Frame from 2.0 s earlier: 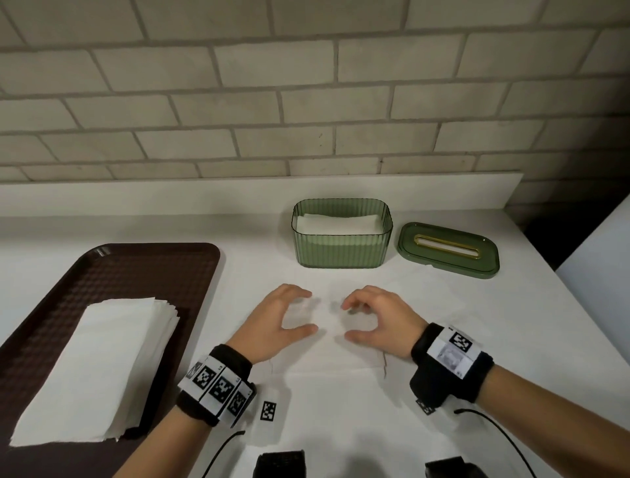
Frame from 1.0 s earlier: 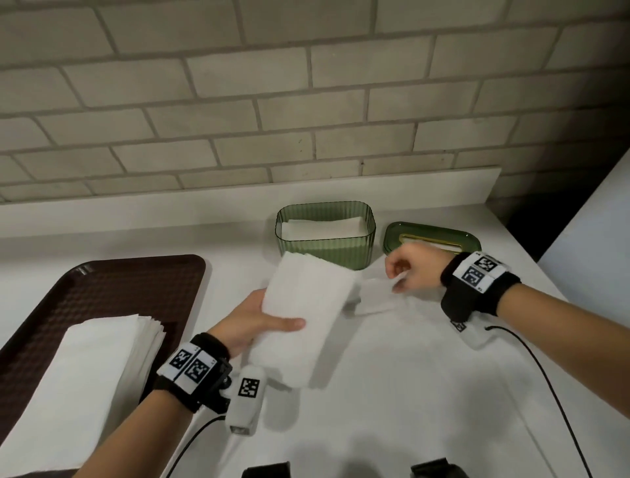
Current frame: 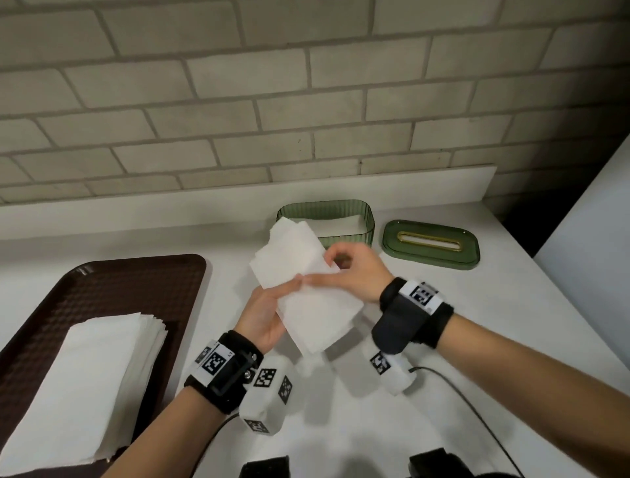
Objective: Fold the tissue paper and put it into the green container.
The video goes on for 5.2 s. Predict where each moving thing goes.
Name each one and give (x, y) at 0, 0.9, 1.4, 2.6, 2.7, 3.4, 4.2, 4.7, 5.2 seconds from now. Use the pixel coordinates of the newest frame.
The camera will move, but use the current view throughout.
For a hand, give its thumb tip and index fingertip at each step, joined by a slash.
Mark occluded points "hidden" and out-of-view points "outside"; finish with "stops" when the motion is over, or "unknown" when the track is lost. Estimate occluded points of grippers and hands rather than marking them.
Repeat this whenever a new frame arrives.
folded white tissue bundle: (305, 291) (339, 354) (345, 322) (340, 312) (334, 294) (336, 315) (335, 317) (319, 195) (324, 226)
white tissue sheet: hidden (431, 330) (412, 306) hidden hidden hidden hidden hidden hidden
left hand: (303, 280)/(309, 270) (341, 335)/(340, 292) (327, 267)/(359, 284) (324, 312)/(314, 300) (328, 304)/(305, 283) (326, 318)/(324, 297) (314, 327)/(318, 296) (282, 202)/(273, 184) (310, 210)/(293, 232)
right hand: (302, 281)/(328, 274) (440, 327)/(437, 302) (420, 265)/(403, 251) (360, 300)/(368, 296) (357, 295)/(376, 294) (345, 322)/(353, 299) (356, 325)/(366, 294) (360, 191)/(361, 169) (331, 213)/(351, 234)

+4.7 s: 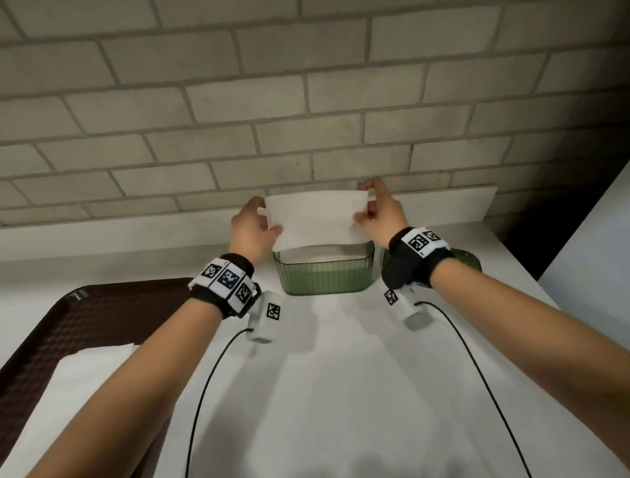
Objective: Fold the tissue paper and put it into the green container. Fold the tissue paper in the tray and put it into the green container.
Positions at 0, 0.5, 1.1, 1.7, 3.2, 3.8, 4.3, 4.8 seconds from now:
folded white tissue bundle: (317, 219) (322, 250) (312, 251) stops
stack of white tissues: hidden hidden hidden (83, 405) (311, 364) (306, 359) (302, 350) (311, 312)
left hand: (280, 227)/(270, 208) (309, 234)/(291, 256) (294, 239)/(284, 264) (107, 443)/(72, 429) (283, 384)/(279, 338) (276, 378)/(283, 340) (295, 374)/(280, 352) (262, 333)/(260, 305)
right hand: (359, 215)/(359, 192) (330, 237)/(351, 257) (323, 232)/(343, 260) (147, 396)/(122, 373) (325, 385)/(336, 336) (326, 375)/(327, 329) (302, 380)/(314, 344) (345, 328)/(340, 303)

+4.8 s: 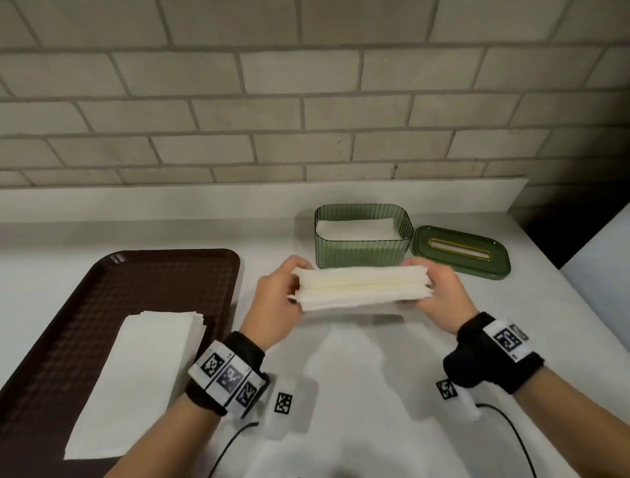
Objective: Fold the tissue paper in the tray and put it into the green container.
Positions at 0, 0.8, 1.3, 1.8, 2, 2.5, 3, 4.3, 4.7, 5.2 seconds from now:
stack of white tissues: (362, 287) (365, 227) (359, 228) stops
stack of white tissues: hidden hidden hidden (150, 351) (150, 351) (130, 368) (128, 372) (330, 328) (371, 310) (363, 308)
left hand: (313, 305)/(315, 278) (334, 221)/(323, 194) (349, 219)/(326, 245) (185, 341)/(167, 334) (190, 383)/(157, 379) (179, 386)/(152, 381) (149, 389)/(153, 336) (289, 325)/(287, 262) (358, 320)/(339, 282) (340, 307)/(343, 285)
right hand: (394, 304)/(394, 280) (393, 224)/(390, 205) (372, 220)/(385, 250) (271, 294)/(284, 305) (219, 353)/(200, 331) (195, 371)/(179, 326) (203, 379)/(201, 366) (359, 320)/(359, 285) (375, 320)/(391, 295) (371, 311)/(383, 295)

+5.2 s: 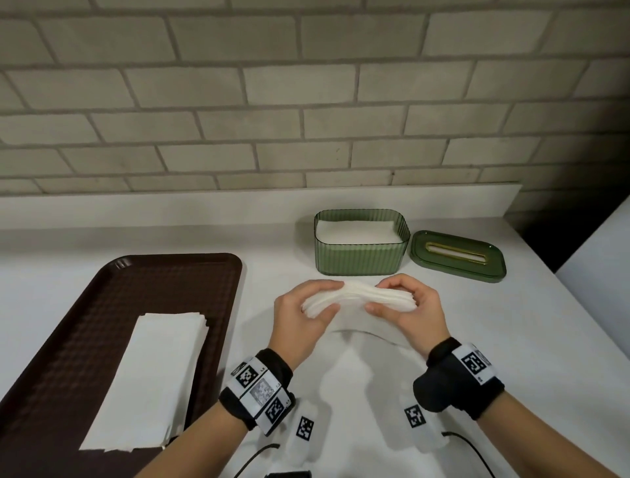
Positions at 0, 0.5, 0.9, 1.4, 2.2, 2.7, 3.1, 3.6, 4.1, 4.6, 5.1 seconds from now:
stack of white tissues: (358, 306) (356, 296) (357, 208) (360, 219) (362, 226) (362, 224) (362, 224) (364, 225) (360, 229) stops
left hand: (338, 307)/(341, 285) (327, 302)/(325, 281) (324, 203)/(314, 172) (335, 209)/(330, 198) (340, 210)/(341, 203) (341, 229)/(337, 214) (347, 233)/(336, 214) (352, 237)/(343, 216) (335, 240)/(341, 232) (331, 243)/(344, 229) (334, 233)/(336, 235)
right hand: (368, 311)/(380, 296) (378, 306)/(381, 280) (386, 196)/(403, 183) (397, 206)/(393, 192) (383, 208)/(378, 203) (403, 237)/(396, 219) (400, 233)/(384, 218) (389, 239)/(382, 221) (380, 243)/(382, 232) (376, 241)/(379, 234) (378, 236)/(374, 236)

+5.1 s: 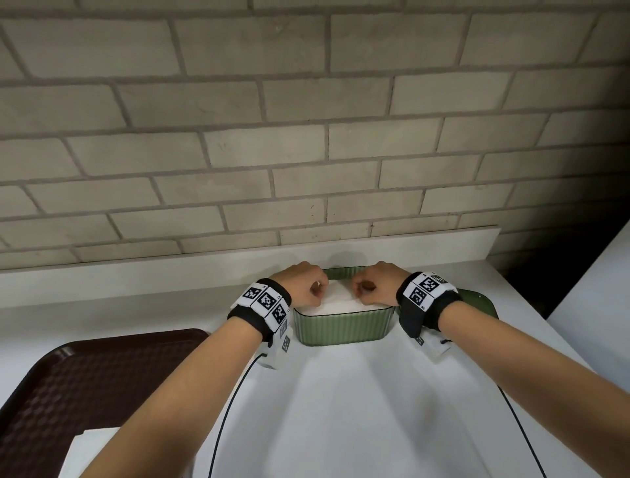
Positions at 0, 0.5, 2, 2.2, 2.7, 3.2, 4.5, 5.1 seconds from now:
green slotted lid: (472, 305) (472, 305) (472, 305) (472, 305) (472, 305) (443, 307) (447, 312) (447, 312)
left hand: (314, 300)/(317, 303) (340, 311)/(346, 281) (340, 309)/(329, 304) (346, 312)/(331, 305) (329, 285)/(320, 274) (334, 278)/(320, 289) (322, 317)/(300, 307) (316, 315)/(311, 306)
right hand: (363, 301)/(359, 300) (360, 283)/(357, 280) (362, 302)/(360, 294) (360, 297)/(359, 294) (365, 292)/(366, 282) (453, 346)/(442, 289) (318, 318)/(318, 305) (320, 314)/(318, 304)

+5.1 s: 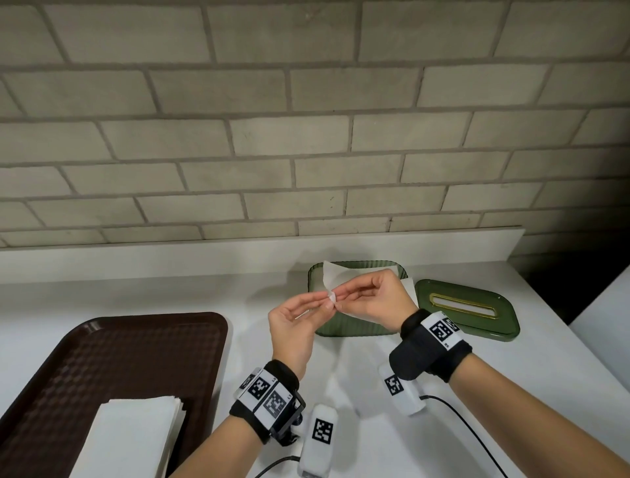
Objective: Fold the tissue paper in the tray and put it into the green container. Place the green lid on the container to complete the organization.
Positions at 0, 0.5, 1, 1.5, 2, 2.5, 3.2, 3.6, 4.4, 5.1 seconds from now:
white tissue sheet: (349, 277) (352, 275) (348, 280) (344, 275) (346, 273) (357, 270) (345, 264) (348, 264) (360, 278) (346, 292)
green slotted lid: (467, 309) (467, 309) (467, 309) (467, 309) (467, 309) (467, 309) (467, 309) (467, 309) (468, 303) (410, 231)
left hand: (333, 305)/(328, 296) (336, 303)/(329, 298) (314, 296)/(324, 291) (313, 291)/(331, 300) (312, 289)/(323, 300) (336, 287)/(337, 294) (411, 295)/(395, 283) (400, 291)/(388, 288) (344, 256)/(335, 255) (356, 257)/(348, 259)
right hand: (336, 305)/(335, 294) (337, 300)/(336, 294) (345, 247)/(345, 248) (339, 240)/(336, 242) (374, 279)/(374, 278) (373, 259)/(372, 257) (371, 248)/(368, 245) (374, 254)/(369, 250) (453, 337)/(450, 285) (368, 296)/(372, 224)

